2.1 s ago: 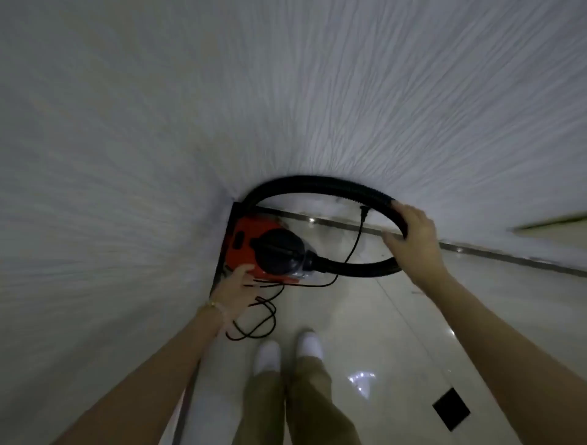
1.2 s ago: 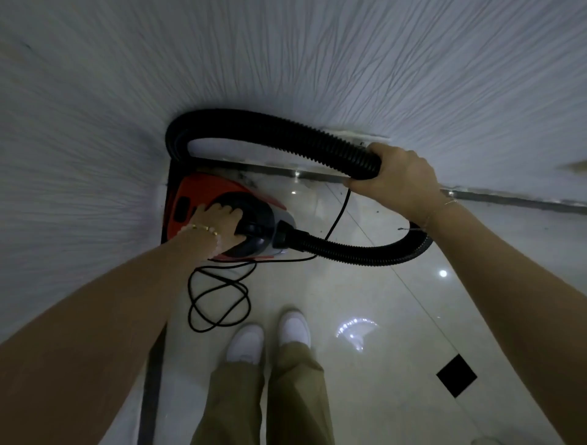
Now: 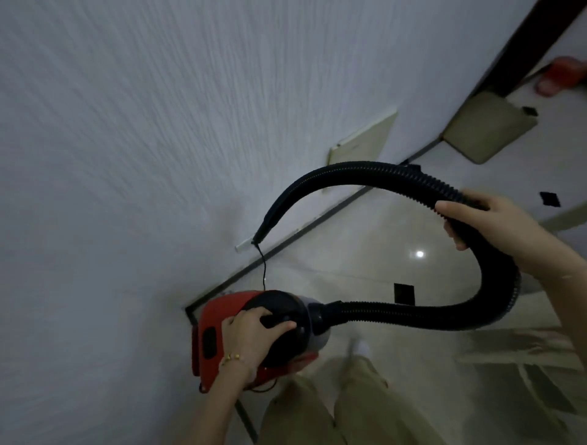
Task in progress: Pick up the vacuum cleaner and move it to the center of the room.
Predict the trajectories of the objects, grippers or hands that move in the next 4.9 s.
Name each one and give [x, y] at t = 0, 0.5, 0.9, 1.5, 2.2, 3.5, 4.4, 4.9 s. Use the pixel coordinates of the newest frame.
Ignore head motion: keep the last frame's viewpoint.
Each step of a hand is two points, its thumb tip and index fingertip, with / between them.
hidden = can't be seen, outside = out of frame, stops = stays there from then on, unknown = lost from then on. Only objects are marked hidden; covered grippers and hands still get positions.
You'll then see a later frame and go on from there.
red canister vacuum cleaner: [261, 335] [364, 244] [450, 190] [513, 85] outside outside outside outside
black ribbed vacuum hose: [454, 206] outside outside outside outside outside outside outside
left hand: [296, 317]/[280, 313] [402, 228]/[378, 228] [477, 172]/[454, 176] [547, 74]/[520, 81] outside outside outside outside
right hand: [438, 202]/[438, 213] outside outside outside outside outside outside outside

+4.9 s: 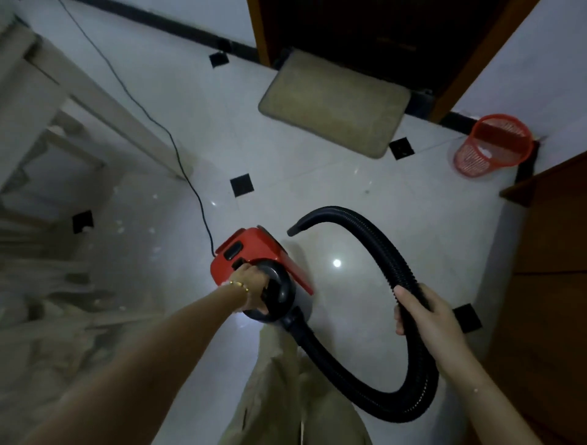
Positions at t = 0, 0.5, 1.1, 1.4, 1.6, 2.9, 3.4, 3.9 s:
red canister vacuum cleaner: [262, 277] [281, 284] [280, 250] [274, 250] [274, 251] [267, 242] [265, 237] [265, 237]
black ribbed vacuum hose: [408, 294] [381, 324] [318, 294] [305, 290] [304, 288] [286, 274] [292, 274] [311, 262]
left hand: [273, 308]/[268, 290] [276, 311]/[285, 299] [263, 262]/[273, 259] [262, 267]/[277, 255] [268, 260]/[262, 249] [262, 244]/[266, 228] [282, 245]/[289, 231] [282, 245]/[293, 232]
right hand: [394, 287]/[392, 302] [370, 318]/[368, 327] [304, 294]/[303, 296] [292, 292]/[292, 292] [292, 286]/[293, 285] [282, 265]/[281, 268] [282, 271]/[279, 275] [304, 258]/[302, 261]

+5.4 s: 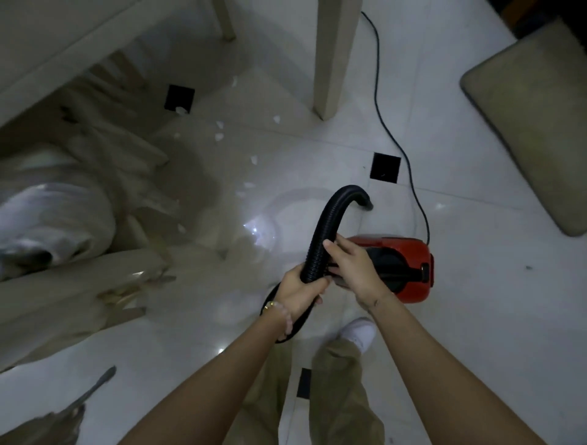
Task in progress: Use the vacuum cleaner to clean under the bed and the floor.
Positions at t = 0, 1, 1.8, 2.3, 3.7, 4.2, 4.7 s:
black ribbed vacuum hose: [318, 255] [296, 234] [287, 239] [286, 237] [290, 214] [285, 209] [279, 206]
left hand: [330, 280]/[329, 274] [326, 292]/[322, 290] [328, 296]/[317, 291] [313, 277]/[311, 281] [307, 243]/[302, 253] [306, 234]/[302, 243] [294, 228]/[292, 233]
right hand: [326, 240]/[317, 236] [275, 231]/[270, 214] [269, 239]/[261, 223] [268, 231]/[267, 220] [274, 204]/[275, 193] [267, 202]/[263, 190] [263, 197]/[261, 187]

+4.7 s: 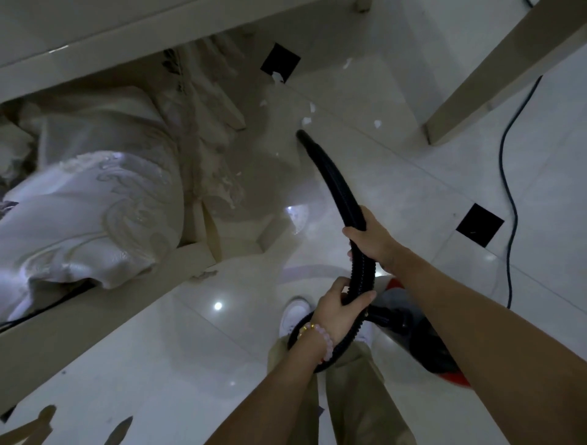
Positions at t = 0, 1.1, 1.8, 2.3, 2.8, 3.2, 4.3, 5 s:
black ribbed vacuum hose: [360, 248] [354, 234] [348, 226] [359, 216] [353, 210] [339, 208] [341, 190] [335, 187]
left hand: [373, 288]/[364, 288] [367, 267]/[361, 270] [366, 253]/[362, 260] [368, 243]/[364, 251] [373, 228]/[366, 241] [351, 229]/[349, 238] [348, 207]/[348, 220] [346, 197]/[345, 208]
right hand: [344, 228]/[345, 212] [338, 214]/[338, 197] [327, 209]/[322, 187] [341, 200]/[344, 182] [327, 193]/[321, 171] [320, 191]/[323, 170] [322, 175]/[326, 152] [310, 173]/[303, 147]

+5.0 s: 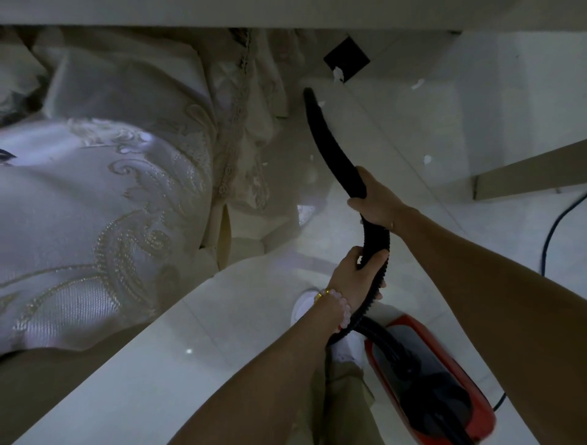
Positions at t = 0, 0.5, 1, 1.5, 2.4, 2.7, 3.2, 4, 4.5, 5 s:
black ribbed vacuum hose: [375, 228] [385, 223] [383, 222] [380, 236] [382, 256] [382, 262] [382, 270] [388, 291] [426, 268] [421, 246]
left hand: [387, 247]/[380, 258] [392, 242]/[386, 256] [392, 240]/[387, 252] [392, 259]/[386, 270] [395, 284]/[384, 289] [397, 292]/[386, 296] [397, 302]/[388, 302] [405, 330]/[395, 328] [434, 302]/[412, 293] [429, 270]/[410, 267]
right hand: [350, 201]/[350, 168] [370, 195]/[376, 171] [365, 192]/[370, 159] [360, 207]/[361, 172] [366, 223]/[373, 193] [357, 231]/[356, 196] [362, 236]/[366, 205] [367, 255]/[366, 224] [416, 232]/[422, 215] [407, 213]/[410, 191]

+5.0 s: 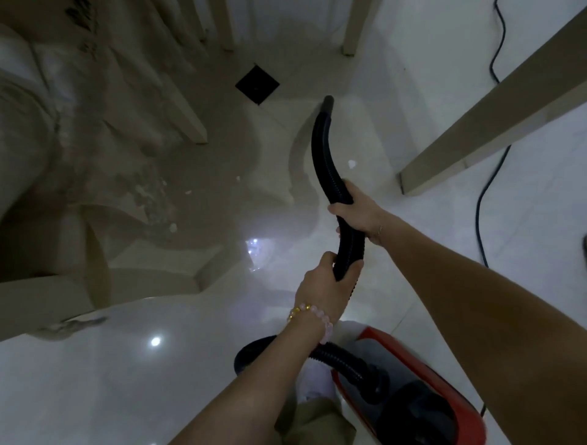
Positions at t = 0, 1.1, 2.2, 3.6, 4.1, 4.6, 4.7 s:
black ribbed vacuum hose: [350, 237] [344, 251] [356, 323] [363, 347] [330, 358] [298, 348] [299, 347]
left hand: [361, 258]/[345, 262] [351, 278]/[334, 276] [360, 379]/[339, 381] [377, 428]/[350, 387] [356, 430]/[344, 409] [318, 407]/[306, 385] [312, 402]/[302, 382]
right hand: [330, 206]/[330, 184] [327, 220]/[328, 199] [343, 286]/[347, 271] [352, 300]/[369, 268] [303, 324]/[297, 294] [275, 311]/[284, 277] [278, 306]/[294, 269]

